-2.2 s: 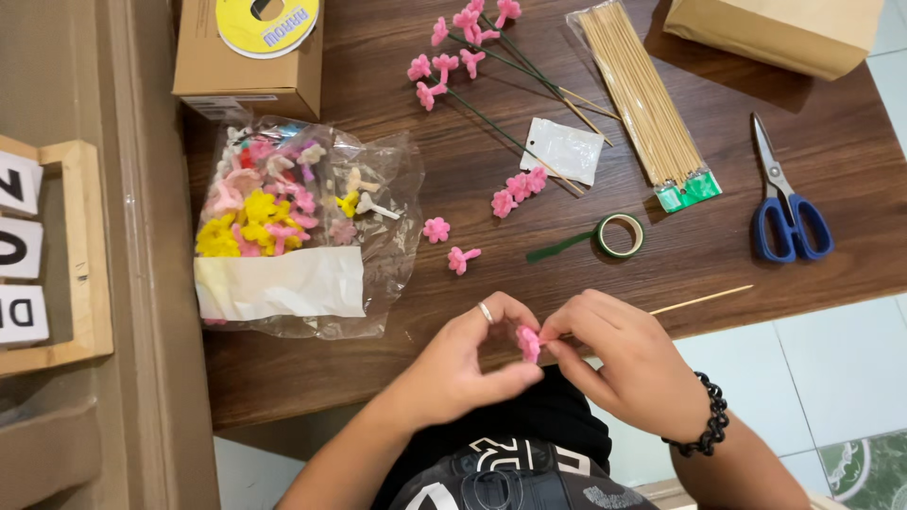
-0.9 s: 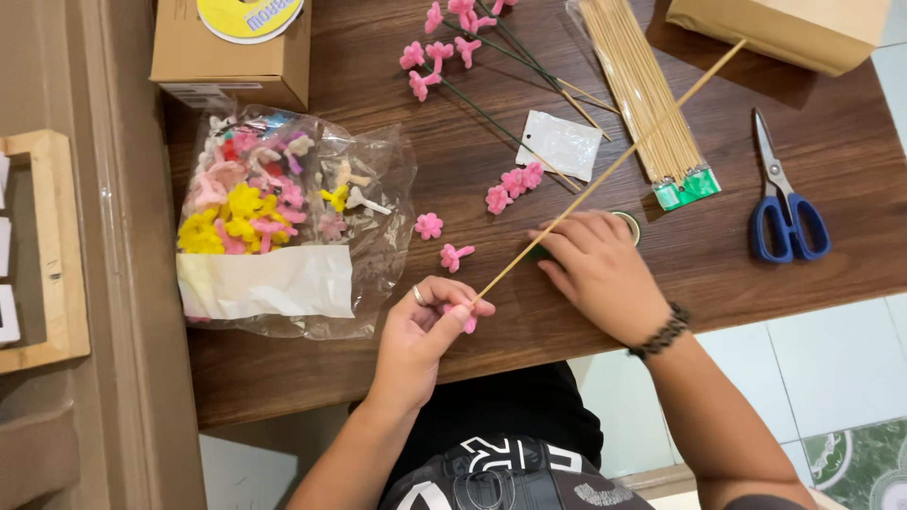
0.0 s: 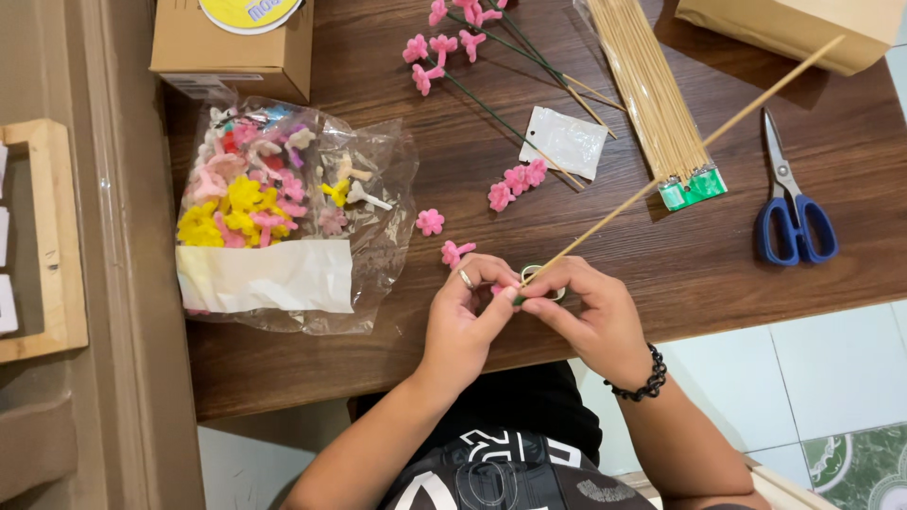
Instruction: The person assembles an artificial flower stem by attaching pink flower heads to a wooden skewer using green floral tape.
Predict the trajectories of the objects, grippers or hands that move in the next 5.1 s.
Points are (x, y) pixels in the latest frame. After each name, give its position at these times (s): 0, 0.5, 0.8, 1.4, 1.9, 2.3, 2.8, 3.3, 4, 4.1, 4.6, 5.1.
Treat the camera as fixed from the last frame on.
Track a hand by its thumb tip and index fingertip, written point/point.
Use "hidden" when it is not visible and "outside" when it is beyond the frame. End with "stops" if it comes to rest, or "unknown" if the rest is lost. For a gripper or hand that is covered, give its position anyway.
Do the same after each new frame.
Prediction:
pink flower head: (506, 296) (517, 318) (519, 321) (516, 323) (526, 337) (528, 349) (525, 330) (529, 324) (526, 337) (524, 331) (525, 331) (523, 343)
wooden skewer: (680, 163) (709, 165) (707, 179) (688, 163) (720, 212) (724, 293) (716, 224) (640, 174) (573, 183) (594, 158) (618, 159) (609, 161)
green floral tape roll: (541, 283) (537, 285) (538, 289) (543, 300) (536, 302) (530, 303) hidden hidden hidden hidden (542, 315) (544, 308)
left hand: (517, 289)/(514, 289) (523, 307)/(524, 309) (526, 310)/(524, 309) (540, 327)/(524, 320) (528, 316)/(522, 328) (532, 331)/(520, 334) (519, 312)/(519, 314) (533, 320)/(523, 312) (534, 318)/(523, 322) (530, 318)/(523, 322) (530, 319)/(522, 324) (530, 330)/(516, 327)
right hand: (526, 308)/(528, 297) (530, 311)/(537, 303) (534, 316)/(541, 309) (535, 319)/(543, 315) (532, 320)/(534, 313) (534, 335)/(542, 334) (535, 313)/(537, 313) (530, 307)/(541, 305) (534, 322)/(540, 313) (529, 318)/(533, 306) (541, 294)/(529, 294) (529, 316)/(524, 294)

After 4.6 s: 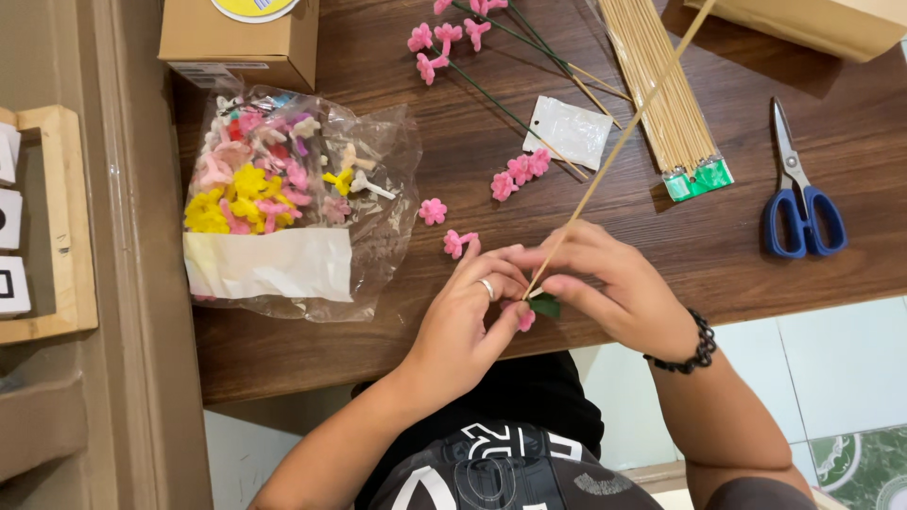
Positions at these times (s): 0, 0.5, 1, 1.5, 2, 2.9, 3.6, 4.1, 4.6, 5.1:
pink flower head: (526, 319) (523, 330) (522, 332) (520, 337) (512, 309) (512, 308) (501, 306) (508, 327) (504, 321) (474, 314)
wooden skewer: (621, 146) (611, 148) (644, 147) (570, 158) (563, 140) (593, 143) (588, 145) (568, 161) (604, 154) (590, 143)
green floral tape roll: (543, 302) (544, 295) (546, 290) (576, 302) (557, 277) (530, 296) (556, 288) (559, 293) (558, 293) (433, 298)
left hand: (530, 307)/(522, 311) (530, 318)/(517, 314) (524, 318)/(516, 317) (525, 322)/(514, 320) (516, 293)/(508, 298) (517, 302)/(512, 302) (505, 294)/(498, 294) (518, 314)/(504, 308) (514, 306)/(501, 300) (483, 296)/(468, 295)
right hand: (542, 281)/(530, 281) (529, 303)/(526, 282) (530, 313)/(523, 294) (533, 314)/(532, 313) (523, 291)/(524, 280) (513, 287)/(517, 285) (517, 298)/(525, 294) (520, 314)/(521, 302) (519, 305)/(514, 280) (481, 342)/(478, 261)

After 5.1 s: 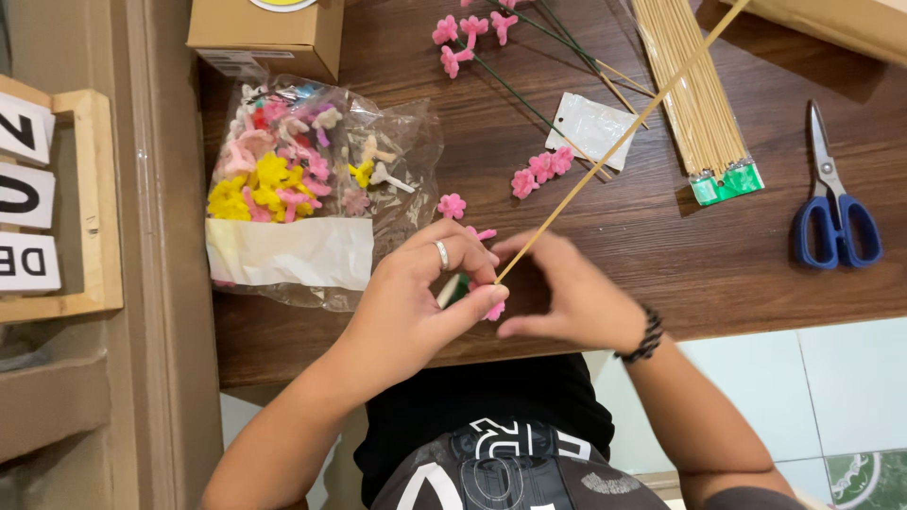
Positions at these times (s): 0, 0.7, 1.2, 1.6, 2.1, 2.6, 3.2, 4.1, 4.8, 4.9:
pink flower head: (495, 309) (432, 323) (414, 385) (426, 401) (415, 396) (400, 422) (380, 492) (427, 392) (461, 332) (471, 318)
wooden skewer: (624, 139) (460, 123) (410, 165) (436, 174) (426, 174) (401, 186) (155, 424) (473, 194) (594, 195) (595, 166)
green floral tape roll: (453, 290) (557, 323) (629, 342) (655, 350) (586, 370) (635, 412) (632, 483) (649, 397) (620, 306) (604, 272)
left hand: (504, 290)/(489, 289) (439, 301)/(418, 306) (420, 362)/(405, 367) (435, 379)/(416, 383) (424, 371)/(407, 374) (405, 393)/(395, 389) (359, 504)/(361, 488) (429, 391)/(427, 388) (462, 328)/(463, 325) (474, 309)/(469, 309)
right hand: (498, 337)/(498, 255) (544, 332)/(552, 317) (659, 350)/(638, 321) (697, 353)/(680, 313) (574, 342)/(566, 357) (605, 383)/(599, 393) (680, 454)/(652, 437) (719, 400)/(685, 381) (657, 347)/(642, 324) (625, 302)/(616, 288)

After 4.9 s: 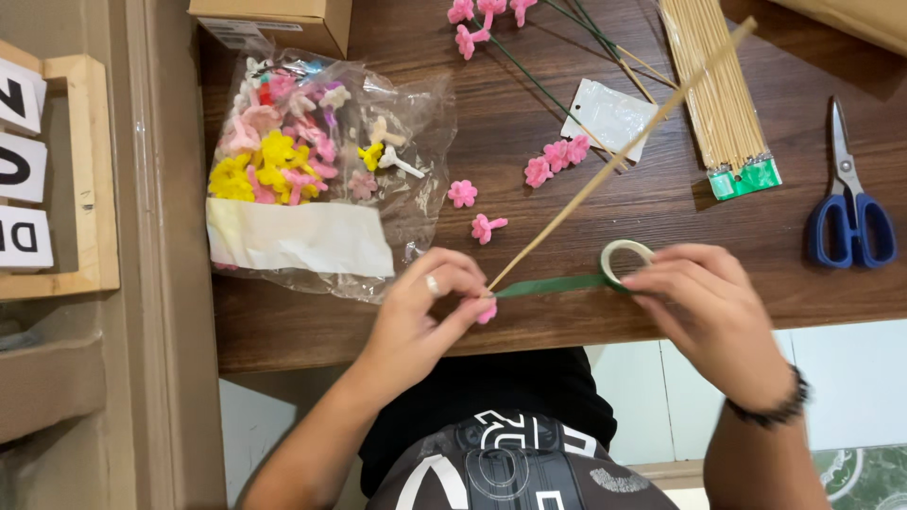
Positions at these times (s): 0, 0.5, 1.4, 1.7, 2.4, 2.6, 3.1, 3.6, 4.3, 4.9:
pink flower head: (485, 310) (512, 314) (518, 316) (523, 313) (533, 320) (535, 323) (539, 331) stops
wooden skewer: (619, 156) (680, 201) (691, 178) (709, 186) (690, 147) (708, 152) (730, 227) (736, 250) (729, 231) (731, 230)
green floral tape roll: (628, 266) (608, 257) stops
left hand: (488, 301)/(483, 300) (519, 307)/(515, 302) (529, 314)/(522, 302) (532, 308)/(526, 301) (537, 308)/(534, 303) (542, 310)/(538, 305) (555, 334)/(549, 320) (554, 333)/(548, 321) (543, 321)/(546, 313) (545, 314)/(549, 309)
right hand: (639, 297)/(630, 283) (523, 312)/(526, 286) (545, 300)/(541, 301) (567, 288)/(561, 287) (560, 271)/(552, 276) (568, 274)/(556, 276) (578, 308)/(566, 306) (581, 313)/(569, 312) (576, 301)/(563, 299) (582, 303)/(569, 301)

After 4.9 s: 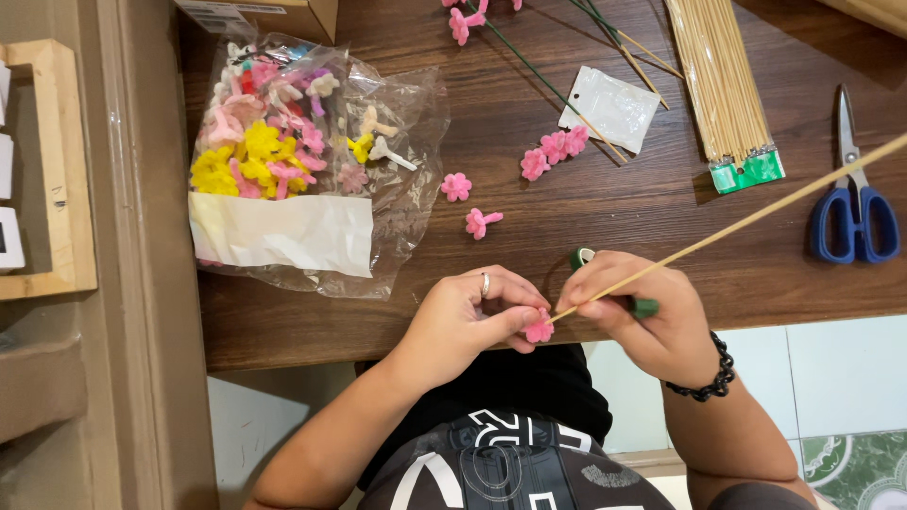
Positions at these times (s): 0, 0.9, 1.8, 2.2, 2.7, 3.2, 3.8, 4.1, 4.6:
wooden skewer: (734, 228) (732, 185) (731, 230) (730, 249) (727, 232) (732, 245) (730, 209) (726, 225) (724, 181)
green floral tape roll: (592, 268) (592, 268) (590, 264) (562, 294) (566, 296) (563, 295) (561, 295) (561, 296) hidden
left hand: (540, 314)/(544, 308) (545, 322)/(545, 310) (543, 322)/(543, 312) (541, 323)/(541, 313) (548, 328)/(546, 318) (556, 335)/(550, 322) (542, 327)/(541, 317) stops

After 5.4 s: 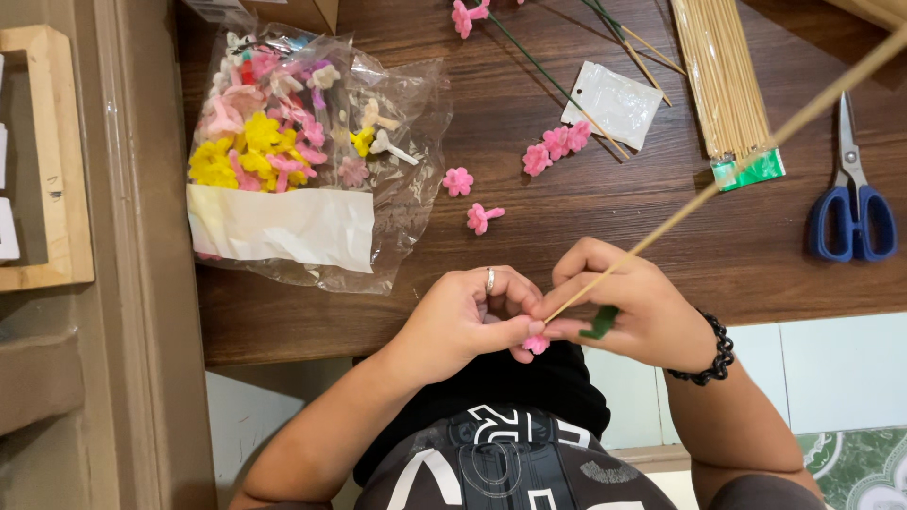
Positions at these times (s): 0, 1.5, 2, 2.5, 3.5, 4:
pink flower head: (536, 341) (535, 298) (542, 318) (542, 303) (545, 315) (553, 334)
wooden skewer: (730, 176) (738, 234) (704, 144) (723, 140) (719, 146) (697, 144)
left hand: (542, 331)/(542, 321) (534, 300)/(539, 315) (541, 313)/(544, 284) (524, 289)/(530, 257) (539, 303)/(544, 289) (543, 325)/(545, 309)
right hand: (545, 324)/(539, 311) (542, 293)/(542, 292) (547, 301)/(542, 302) (551, 287)/(547, 289) (546, 297)/(541, 294) (548, 315)/(541, 310)

